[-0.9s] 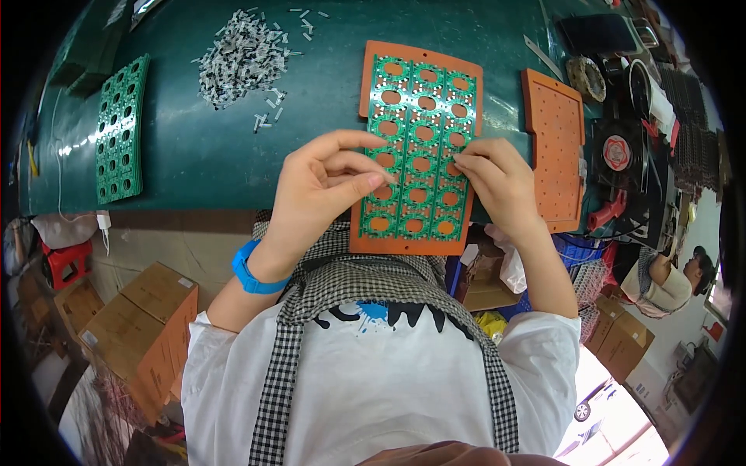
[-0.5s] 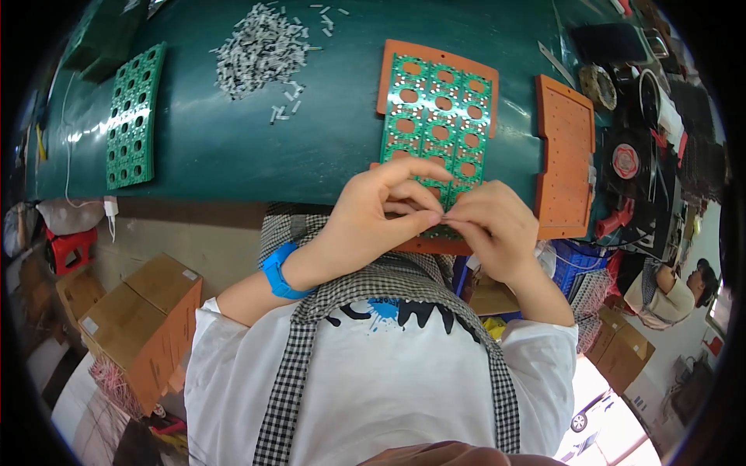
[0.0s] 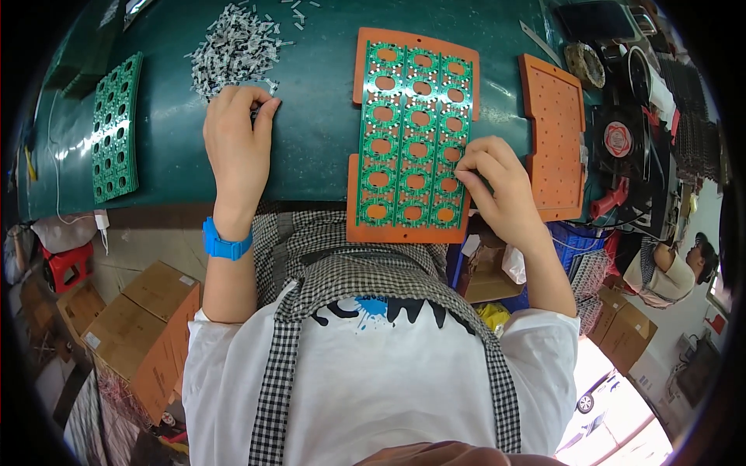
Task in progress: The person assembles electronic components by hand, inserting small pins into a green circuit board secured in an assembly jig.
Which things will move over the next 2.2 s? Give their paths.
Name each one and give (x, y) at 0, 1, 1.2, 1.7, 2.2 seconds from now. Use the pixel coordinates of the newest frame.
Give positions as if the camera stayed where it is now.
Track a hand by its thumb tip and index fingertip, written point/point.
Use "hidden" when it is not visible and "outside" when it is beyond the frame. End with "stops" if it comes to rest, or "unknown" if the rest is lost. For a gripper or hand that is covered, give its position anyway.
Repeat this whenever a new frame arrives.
small gray pin component: hidden (427, 219) (435, 226) (449, 202) (449, 204)
left hand: (273, 103)/(264, 95) (425, 206)/(435, 173) (416, 201)/(426, 168) (254, 102)/(246, 99) (248, 98)/(244, 98)
right hand: (464, 174)/(468, 169) (419, 225)/(432, 212) (432, 228)/(444, 219) (455, 203)/(458, 197) (456, 205)/(459, 200)

